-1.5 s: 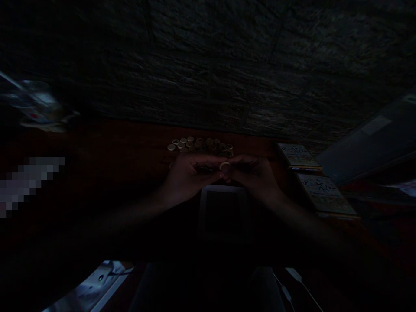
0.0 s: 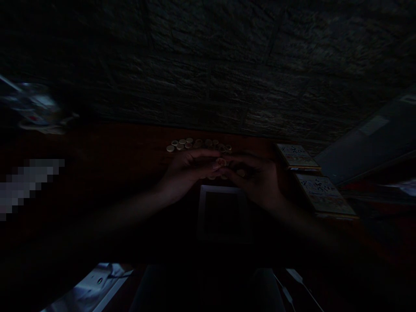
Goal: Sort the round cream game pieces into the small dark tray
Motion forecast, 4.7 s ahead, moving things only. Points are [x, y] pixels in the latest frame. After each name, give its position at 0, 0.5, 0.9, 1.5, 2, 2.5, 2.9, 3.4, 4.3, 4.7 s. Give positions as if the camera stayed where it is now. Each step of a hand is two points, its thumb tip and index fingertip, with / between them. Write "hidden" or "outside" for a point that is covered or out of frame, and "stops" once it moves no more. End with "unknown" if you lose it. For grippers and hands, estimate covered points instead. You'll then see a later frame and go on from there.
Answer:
round cream game piece with red character: [222, 162] [220, 166] [220, 168] [221, 173] [213, 188] hidden hidden hidden [207, 193] [207, 193]
left hand: [222, 165]/[223, 154] [225, 168]/[225, 152] [223, 171]/[223, 153] [225, 174]/[222, 154] [204, 175]/[210, 182] [200, 186]/[208, 192] [200, 186]/[208, 192] [202, 180]/[208, 186] [192, 151]/[196, 152] [191, 151]/[195, 153]
right hand: [223, 171]/[221, 160] [224, 177]/[217, 163] [223, 178]/[217, 164] [222, 180]/[217, 172] [216, 198]/[211, 194] [211, 197]/[202, 194] [210, 196]/[203, 197] [210, 196]/[203, 196] [232, 167]/[227, 160] [232, 169]/[227, 168]

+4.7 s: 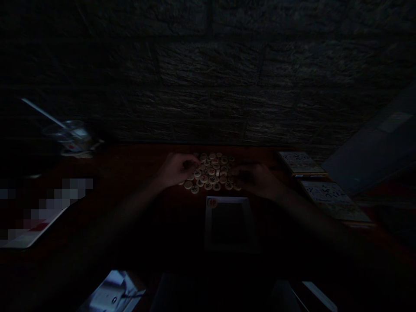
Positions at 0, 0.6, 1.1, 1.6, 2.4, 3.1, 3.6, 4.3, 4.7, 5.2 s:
round cream game piece with plain face: hidden hidden hidden hidden [252, 193] [252, 193] [252, 193] [284, 186] stops
left hand: [196, 165]/[200, 167] [205, 180]/[208, 177] [205, 181]/[207, 179] [205, 180]/[208, 177] [208, 177]/[210, 179] [189, 158]/[194, 156] [175, 158]/[184, 151] [195, 166]/[198, 161] [188, 164]/[195, 163] [182, 185]/[185, 181]
right hand: [235, 179]/[230, 179] [240, 171]/[234, 168] [239, 172]/[233, 169] [238, 176]/[233, 173] [236, 175]/[229, 170] [234, 171]/[226, 168] [237, 166]/[231, 165] [227, 183]/[216, 177] [231, 179]/[225, 178] [234, 172]/[229, 175]

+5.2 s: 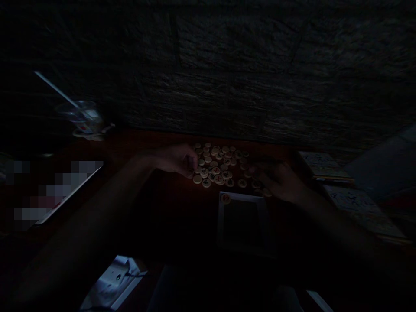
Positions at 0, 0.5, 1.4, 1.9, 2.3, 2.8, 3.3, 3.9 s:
round cream game piece with black character: hidden [200, 152] [248, 166] [246, 168] [247, 169] [246, 170] [246, 171] [250, 171]
left hand: [194, 177]/[197, 173] [205, 160]/[208, 151] [249, 173]/[249, 162] [249, 172]/[247, 165] [249, 176]/[250, 166] [246, 168]/[247, 163] [251, 175]/[247, 168] [253, 177]/[252, 169]

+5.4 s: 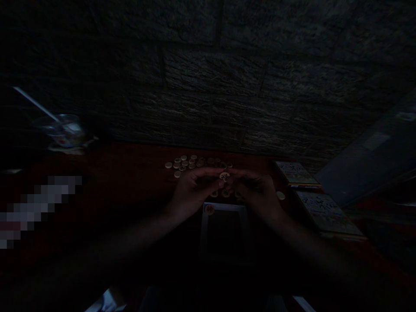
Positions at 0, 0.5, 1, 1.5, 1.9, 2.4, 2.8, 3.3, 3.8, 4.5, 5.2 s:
right hand: [229, 182]/[227, 172] [225, 184]/[227, 180] [227, 182]/[224, 178] [225, 186]/[225, 179] [225, 184]/[226, 180] [230, 181]/[228, 172] [225, 184]/[225, 180] [225, 184]/[225, 181] [226, 187]/[223, 173] stops

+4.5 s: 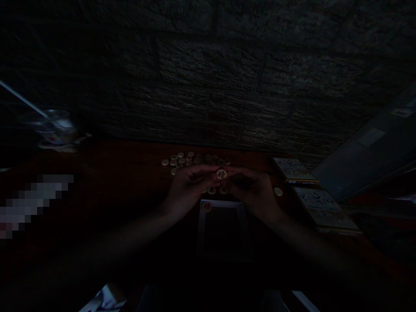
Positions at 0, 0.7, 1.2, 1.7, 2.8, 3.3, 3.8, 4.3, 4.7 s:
left hand: [222, 174]/[221, 169] [222, 177]/[221, 170] [222, 177]/[221, 171] [227, 181]/[227, 177] [223, 176]/[225, 169] [223, 178]/[224, 173] [224, 179]/[222, 172] [225, 177]/[225, 173] [227, 180]/[229, 175]

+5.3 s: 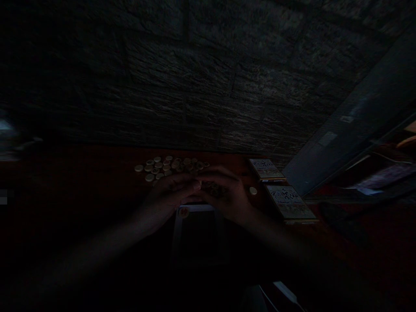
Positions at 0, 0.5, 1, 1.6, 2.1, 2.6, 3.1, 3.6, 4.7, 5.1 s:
left hand: [201, 184]/[202, 181] [202, 189]/[202, 181] [200, 182]/[201, 180] [197, 186]/[197, 178] [197, 186]/[199, 175] [201, 193]/[200, 183] [200, 189]/[201, 176] [198, 190]/[202, 179] [199, 192]/[202, 180] [198, 184]/[199, 175]
right hand: [200, 192]/[194, 180] [198, 193]/[194, 180] [200, 182]/[200, 178] [202, 187]/[198, 181] [201, 183]/[197, 179] [195, 187]/[198, 186] stops

